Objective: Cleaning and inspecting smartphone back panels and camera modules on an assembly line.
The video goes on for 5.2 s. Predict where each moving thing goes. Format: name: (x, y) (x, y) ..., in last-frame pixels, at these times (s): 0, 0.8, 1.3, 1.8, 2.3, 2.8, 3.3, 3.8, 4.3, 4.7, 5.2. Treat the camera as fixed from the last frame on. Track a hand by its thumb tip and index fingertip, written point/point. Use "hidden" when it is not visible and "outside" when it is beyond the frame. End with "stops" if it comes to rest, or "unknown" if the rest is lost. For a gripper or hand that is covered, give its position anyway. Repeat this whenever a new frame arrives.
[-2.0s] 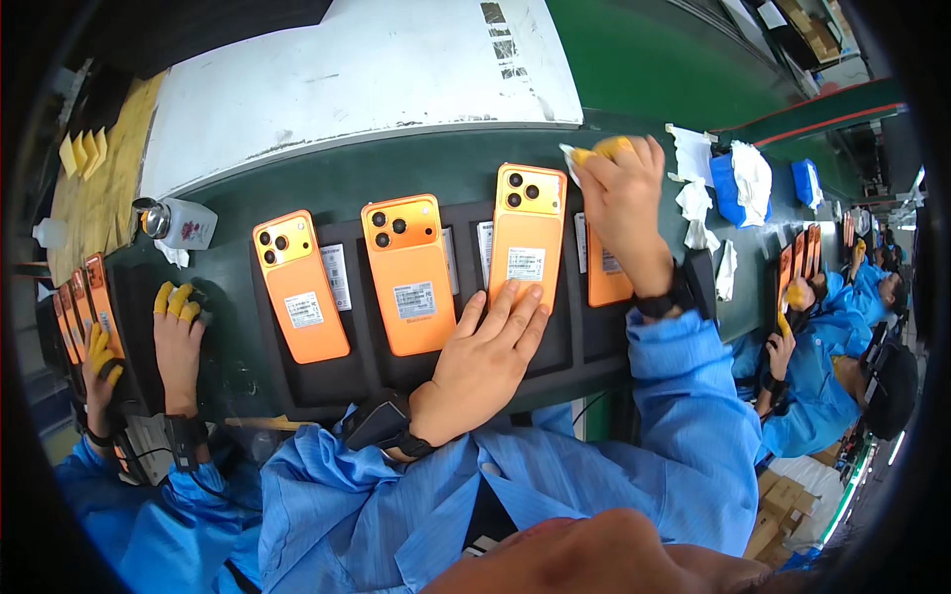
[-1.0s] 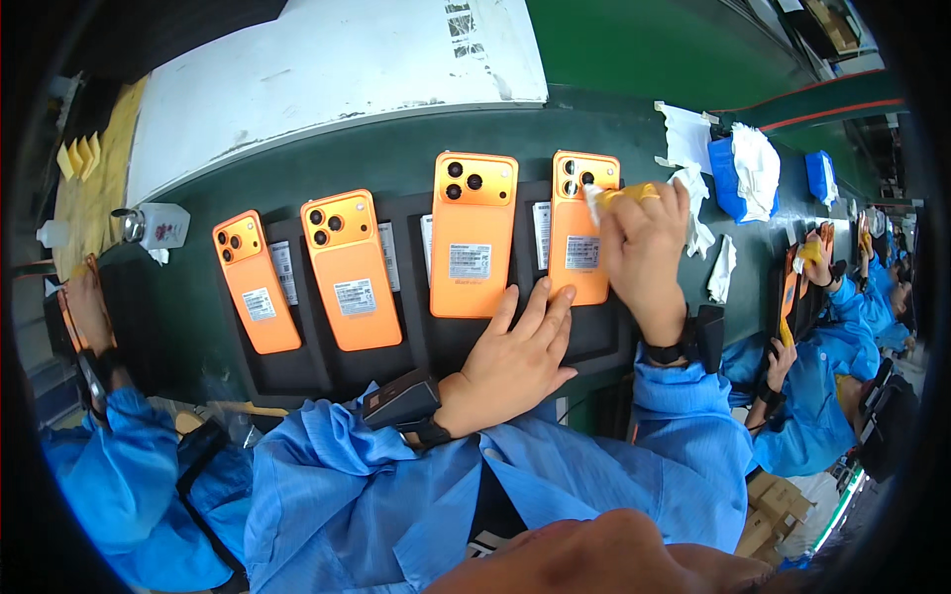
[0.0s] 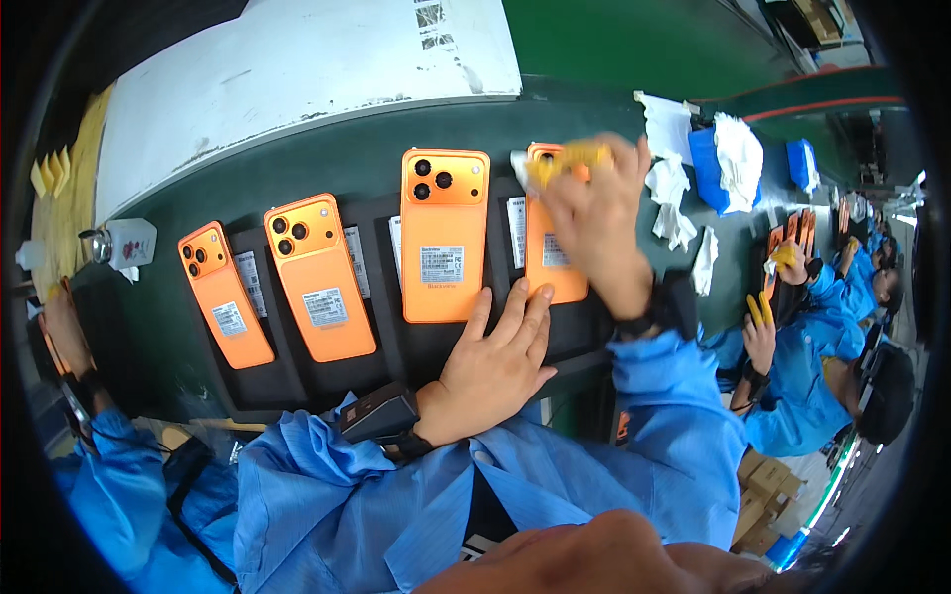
white cleaning cloth: (523, 168) (580, 162) (584, 134) (602, 198) (520, 334) (498, 373) (482, 371) (495, 367) (430, 391) (445, 392) (485, 365)
left hand: (546, 373)/(543, 317) (543, 370)/(542, 315) (543, 367)/(543, 311) (546, 332)/(541, 283) (495, 331)/(517, 324) (458, 372)/(489, 367) (416, 360)/(448, 356) (387, 349)/(423, 334) (350, 358)/(461, 345) (379, 370)/(471, 364) (439, 390)/(426, 357)
right hand: (546, 186)/(555, 180) (581, 186)/(586, 186) (590, 156)/(601, 166) (604, 205)/(616, 209) (527, 368)/(540, 346) (532, 361)/(518, 330) (533, 353)/(514, 340) (538, 372)/(519, 355) (541, 348)/(513, 324) (500, 351)/(475, 338) (500, 351)/(492, 336)

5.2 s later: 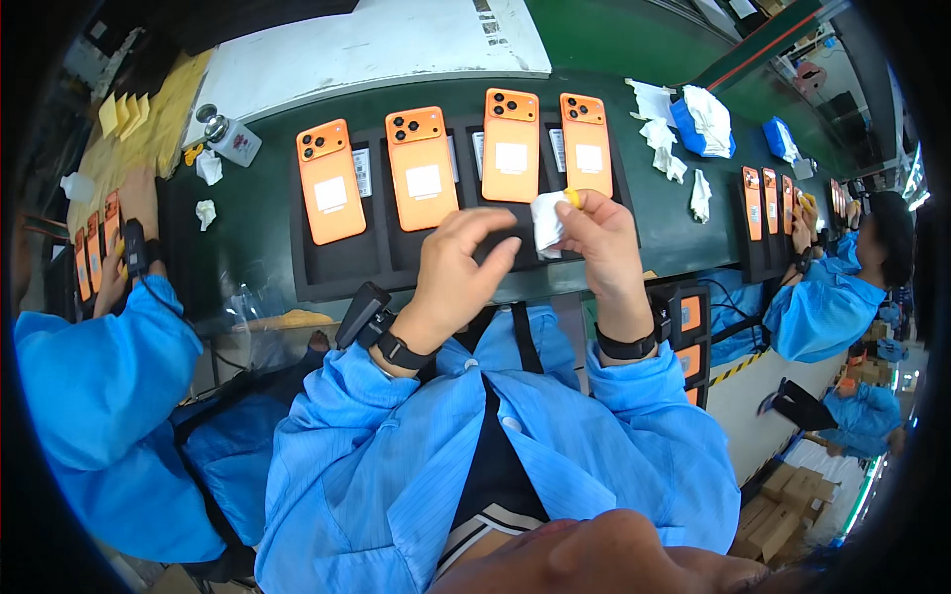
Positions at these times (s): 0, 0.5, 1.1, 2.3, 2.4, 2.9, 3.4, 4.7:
white cleaning cloth: (548, 223) (527, 218) (523, 235) (520, 234) (524, 235) (504, 213) (525, 228) (559, 102)
left hand: (512, 247)/(505, 211) (513, 232)/(515, 221) (482, 216)/(503, 210) (500, 250)/(506, 231) (499, 250)/(505, 233) (498, 223)/(491, 214) (519, 226)/(520, 223) (597, 253)/(600, 203)
right hand: (560, 203)/(552, 199) (538, 223)/(535, 198) (561, 209)/(546, 184) (541, 240)/(545, 219) (541, 238)/(545, 218) (513, 213)/(512, 201) (523, 221)/(522, 209) (578, 121)/(572, 113)

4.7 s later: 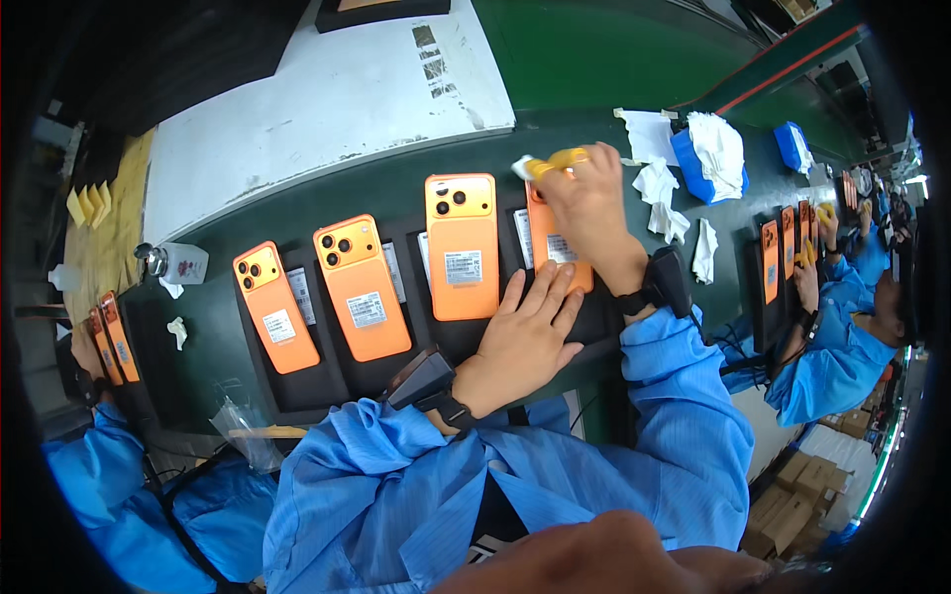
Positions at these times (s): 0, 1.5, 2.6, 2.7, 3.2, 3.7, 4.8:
white cleaning cloth: (525, 168) (573, 170) (487, 202) (462, 200) (439, 195) (454, 167) (493, 175)
left hand: (574, 348)/(578, 291) (573, 348)/(575, 294) (523, 358)/(502, 301) (525, 361)/(504, 302) (524, 361)/(505, 305) (522, 362)/(507, 306) (525, 352)/(508, 299)
right hand: (550, 191)/(542, 181) (576, 193)/(578, 194) (488, 207)/(494, 211) (468, 199)/(474, 205) (461, 198)/(458, 195) (471, 185)/(474, 184) (494, 187)/(504, 187)

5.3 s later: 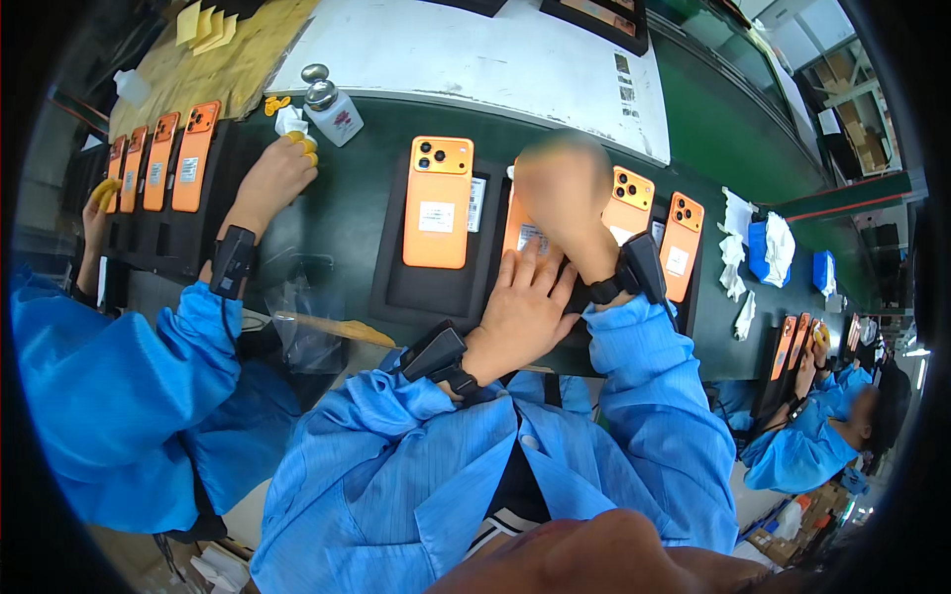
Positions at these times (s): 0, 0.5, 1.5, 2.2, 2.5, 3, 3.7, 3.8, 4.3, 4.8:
white cleaning cloth: (593, 174) (533, 158) (551, 157) (558, 162) (569, 168) (428, 153) (444, 173) (417, 158) (467, 169) (488, 133)
left hand: (572, 318)/(574, 268) (570, 315)/(568, 267) (567, 309)/(564, 263) (569, 306)/(564, 265) (569, 306)/(563, 264) (493, 288)/(485, 248) (473, 287)/(467, 241) (472, 289)/(466, 243) (469, 292)/(464, 248) (462, 299)/(462, 259)
right hand: (530, 179)/(531, 176) (542, 171)/(545, 173) (557, 170)/(561, 175) (556, 175)/(561, 179) (571, 178)/(579, 186) (447, 155)/(450, 150) (456, 173)/(463, 173) (442, 159)/(449, 161) (473, 172)/(478, 168) (498, 150)/(503, 150)

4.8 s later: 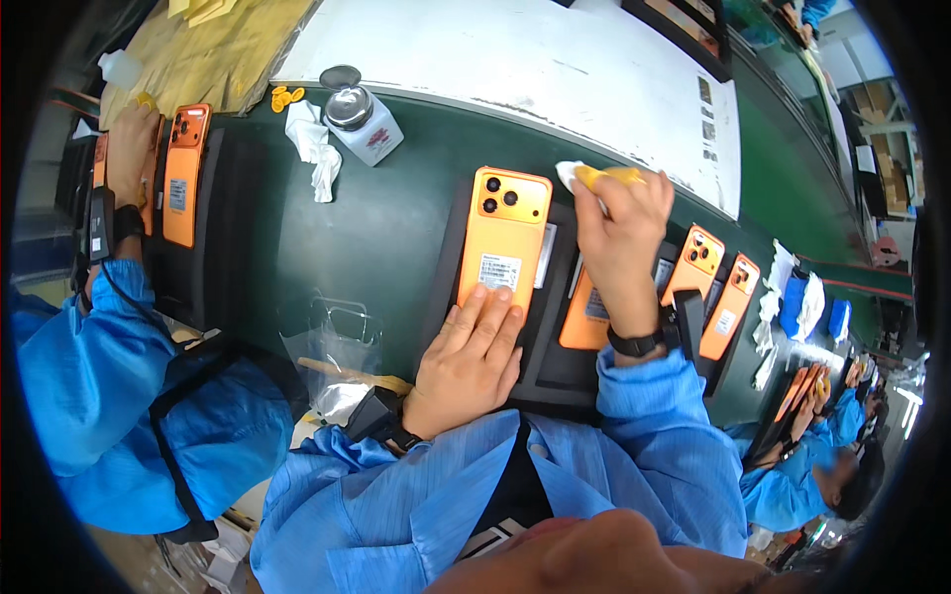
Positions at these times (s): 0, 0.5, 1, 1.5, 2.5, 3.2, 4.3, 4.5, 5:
white cleaning cloth: (568, 174) (544, 194) (718, 223) (743, 364) stops
black foam tray of four orange phones: (617, 316) (617, 316) (617, 316) (624, 314) (637, 345) (757, 183) (829, 220) stops
black foam tray of four orange phones: (681, 24) (681, 24) (681, 24) (681, 24) (681, 24) (681, 24) (723, 61) (737, 123) (725, 179)
left hand: (512, 354)/(516, 314) (513, 360)/(514, 327) (495, 343)/(502, 313) (451, 287)/(424, 241) (391, 276)/(403, 255) (638, 69)/(632, 79) (714, 158)/(700, 135) (728, 237)/(719, 208) (651, 183)/(673, 135)
right hand: (574, 193)/(580, 193) (560, 213)/(566, 207) (717, 244)/(725, 240) (719, 356)/(727, 355) (738, 317)/(746, 313) (693, 272)/(700, 258) (670, 271)/(671, 265) (736, 273)/(728, 266) (750, 278)/(746, 263)

